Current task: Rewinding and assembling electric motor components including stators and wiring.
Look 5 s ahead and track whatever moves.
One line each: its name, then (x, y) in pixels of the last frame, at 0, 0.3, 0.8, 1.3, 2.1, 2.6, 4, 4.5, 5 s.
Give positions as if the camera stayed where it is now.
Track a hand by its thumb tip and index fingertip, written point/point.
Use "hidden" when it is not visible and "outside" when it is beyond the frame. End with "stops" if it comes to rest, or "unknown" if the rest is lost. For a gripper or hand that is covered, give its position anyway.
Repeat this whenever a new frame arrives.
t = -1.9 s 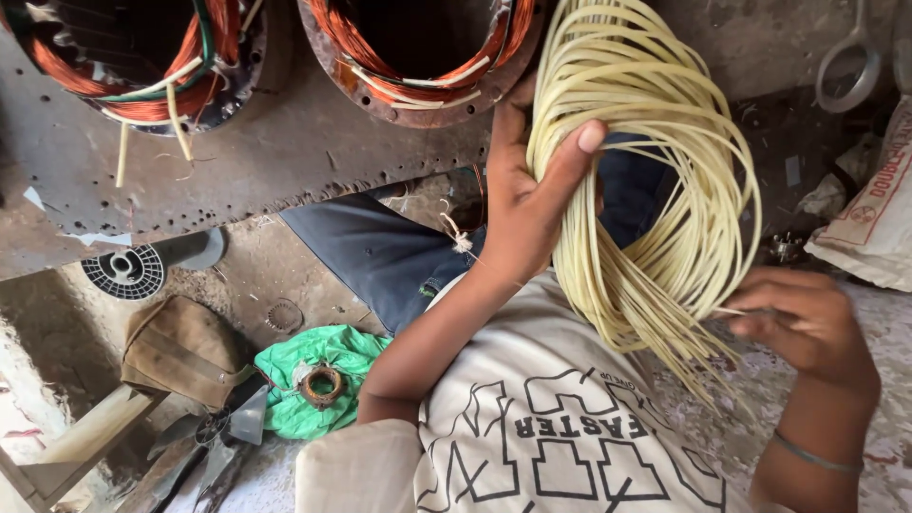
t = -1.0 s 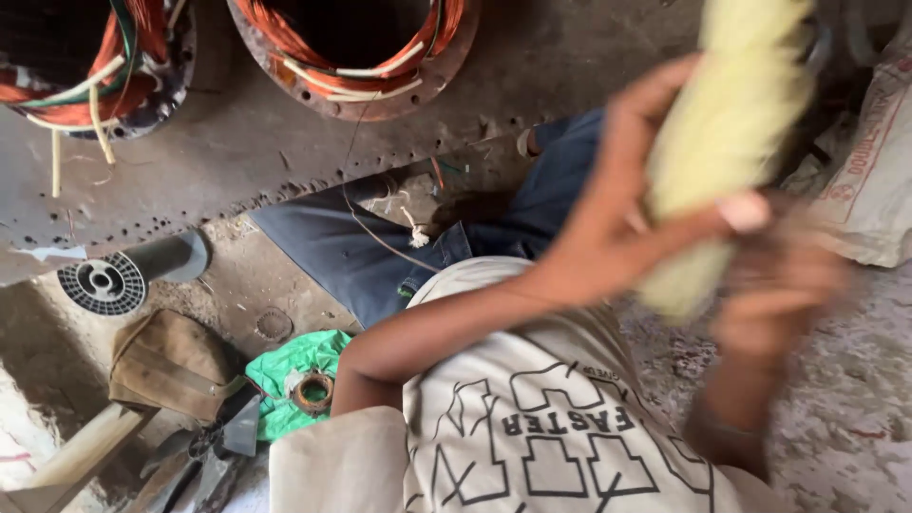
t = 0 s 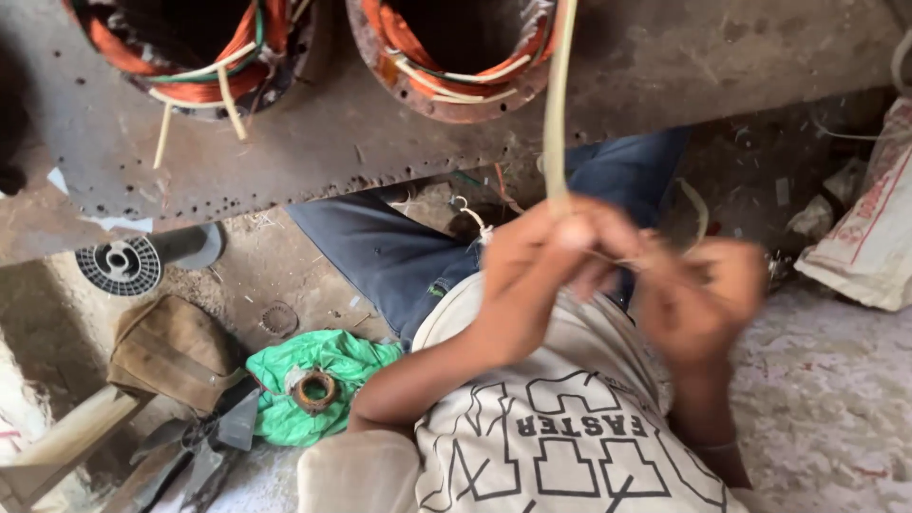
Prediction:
single pale yellow sleeving strand: (559, 178) (507, 306) (420, 335) (584, 257) (383, 261) (517, 235) (553, 246) (549, 241) (524, 259)
large steel scissors: (903, 57) (903, 57) hidden hidden hidden hidden hidden (653, 268) (604, 257)
copper-wound stator with rusty rim: (459, 36) (459, 36) (459, 36) (459, 36) (464, 48) (408, 34) stops
left hand: (579, 238)/(620, 252) (407, 297)/(455, 327) (76, 399)/(117, 385) (591, 272)/(622, 255) (353, 259)/(386, 263) (521, 248)/(544, 244) (575, 246)/(582, 221) (576, 246)/(579, 227) (561, 259)/(565, 240)
right hand: (654, 251)/(656, 244) (716, 229)/(717, 219) (729, 227)/(716, 226) (583, 267)/(578, 258) (504, 150)/outside (577, 235)/(566, 196) unknown

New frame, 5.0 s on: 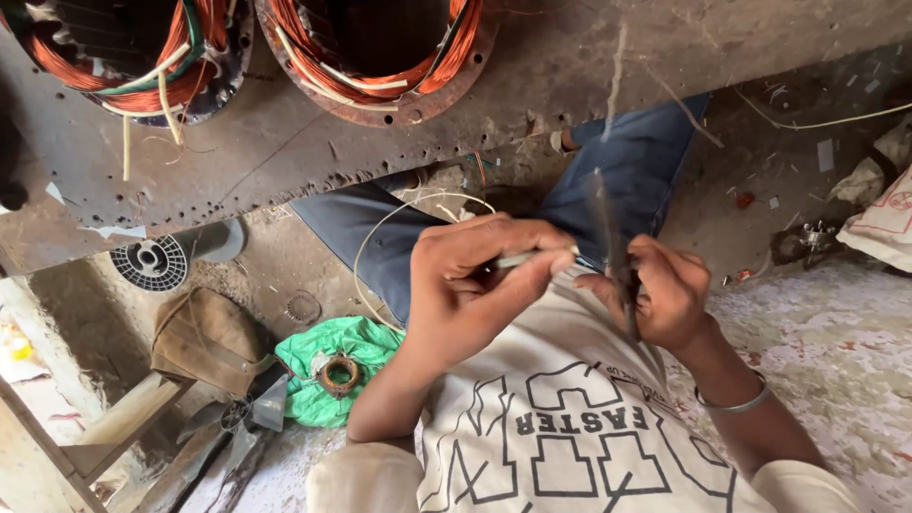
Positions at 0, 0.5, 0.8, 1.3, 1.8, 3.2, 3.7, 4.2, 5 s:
single pale yellow sleeving strand: (516, 259) (551, 261) (557, 261) (536, 114) (543, 55) (543, 172) (518, 46) (523, 20) (429, 173)
large steel scissors: (613, 245) (775, 251) (806, 234) (675, 226) (708, 187) (881, 104) (703, 134) (577, 145) (569, 133)
left hand: (555, 258)/(560, 237) (572, 262)/(569, 249) (582, 271)/(582, 252) (550, 116)/(550, 109) (552, 69)/(546, 52) (559, 176)/(552, 171) (527, 45)/(527, 46) (539, 7)/(529, 8) outside
right hand: (578, 287)/(618, 257) (620, 252)/(703, 202) (636, 253)/(715, 203) (619, 301)/(640, 248) (630, 247)/(651, 197) (659, 154)/(730, 99) (601, 186)/(629, 158) (556, 224)/(564, 194) (553, 209)/(557, 199)

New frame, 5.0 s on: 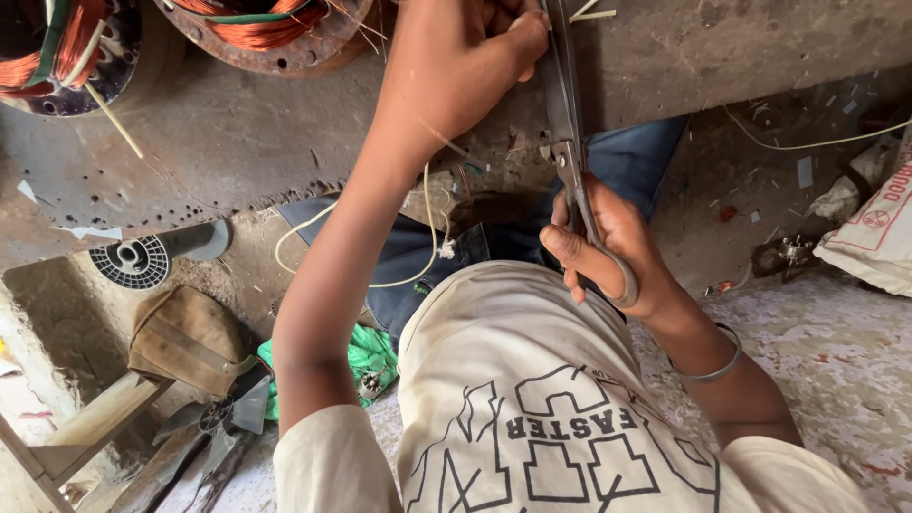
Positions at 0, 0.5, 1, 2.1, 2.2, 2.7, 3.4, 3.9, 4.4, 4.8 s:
single pale yellow sleeving strand: (428, 192) (551, 191) (566, 171) (428, 204) (429, 203) (432, 201) (556, 222) (552, 175) (425, 202) (424, 210)
large steel scissors: (567, 157) (751, 138) (860, 113) (558, 151) (558, 149) (555, 146) (754, 211) (901, 144) (584, 201) (568, 144)
left hand: (537, 13)/(527, 27) (602, 200)/(602, 181) (567, 170)/(574, 166) (544, 42)/(510, 29) (546, 38)/(512, 27) (551, 23)/(532, 24) (588, 212)/(559, 204) (568, 187)/(562, 180) (537, 33)/(505, 50) (541, 55)/(499, 59)
right hand: (549, 232)/(554, 220) (609, 210)/(636, 155) (663, 170)/(722, 115) (558, 231)/(540, 189) (558, 228)/(537, 172) (541, 235)/(542, 197) (603, 225)/(660, 171) (676, 170)/(783, 129) (564, 268)/(570, 227) (561, 229)/(547, 185)

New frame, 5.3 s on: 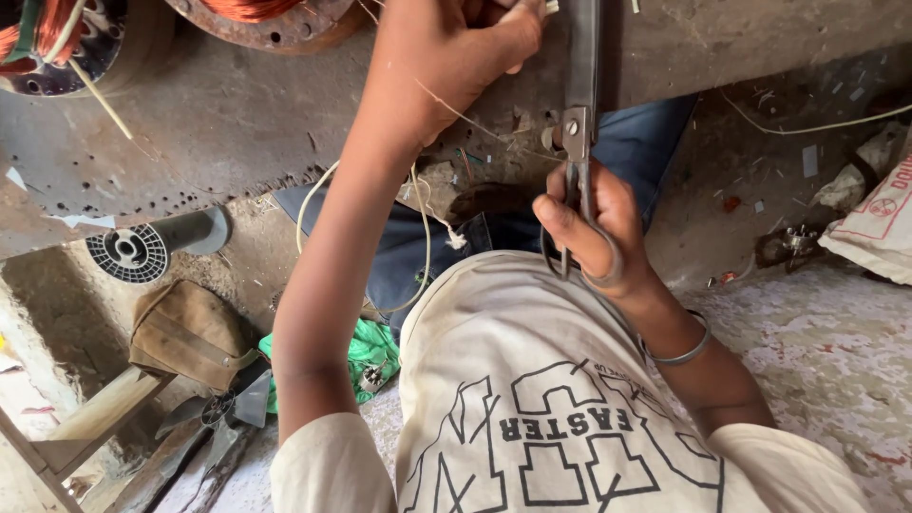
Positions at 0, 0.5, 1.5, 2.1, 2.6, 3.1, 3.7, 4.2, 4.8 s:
single pale yellow sleeving strand: (422, 207) (561, 199) (431, 197) (439, 191) (555, 220) (556, 154) (438, 187) (434, 185) (565, 203)
large steel scissors: (576, 128) (799, 162) (558, 134) (562, 138) (792, 194) (868, 161) (565, 147) (566, 141) (905, 189)
left hand: (532, 13)/(522, 27) (598, 202)/(595, 186) (545, 33)/(509, 32) (550, 15)/(526, 17) (612, 225)/(601, 204) (559, 153)/(559, 154) (548, 49)/(521, 48) (540, 62)/(527, 66) (590, 213)/(580, 209)
right hand: (548, 212)/(557, 202) (629, 201)/(693, 149) (541, 222)/(539, 175) (539, 217)/(546, 197) (630, 227)/(682, 173) (676, 180)/(739, 143) (541, 227)/(541, 191) (534, 218)/(540, 197) (682, 197)/(757, 167)

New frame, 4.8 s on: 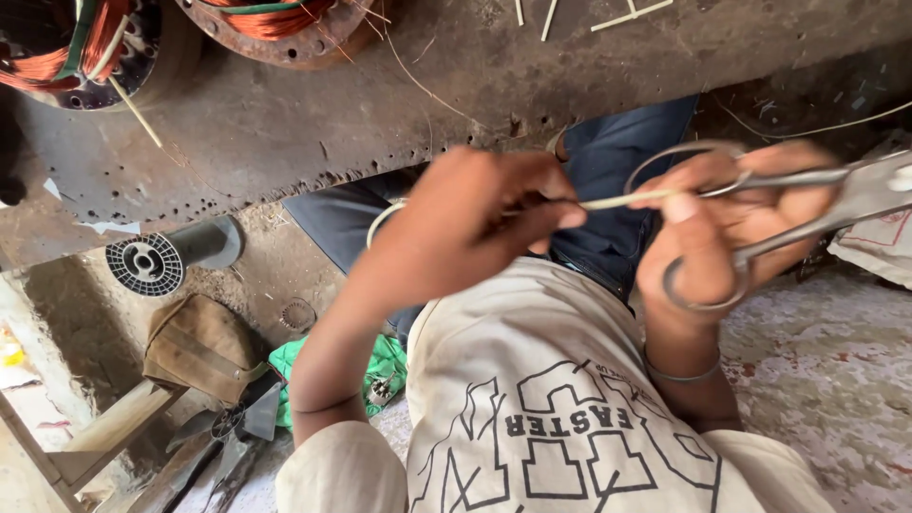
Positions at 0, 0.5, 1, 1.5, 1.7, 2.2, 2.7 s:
single pale yellow sleeving strand: (556, 208) (490, 75) (474, 80) (548, 220) (553, 208) (471, 114) (455, 123)
large steel scissors: (886, 182) (563, 204) (551, 164) (788, 192) (881, 195) (567, 187) (553, 170)
left hand: (578, 216)/(569, 213) (520, 65)/(506, 81) (506, 58)/(497, 69) (583, 226)/(581, 220) (576, 209)/(574, 210) (540, 47)/(523, 71) (533, 46)/(515, 70)
right hand: (671, 198)/(742, 166) (541, 275)/(547, 240) (521, 235)/(537, 216) (612, 215)/(672, 168) (658, 202)/(737, 171) (542, 263)/(552, 222) (526, 237)/(551, 229)

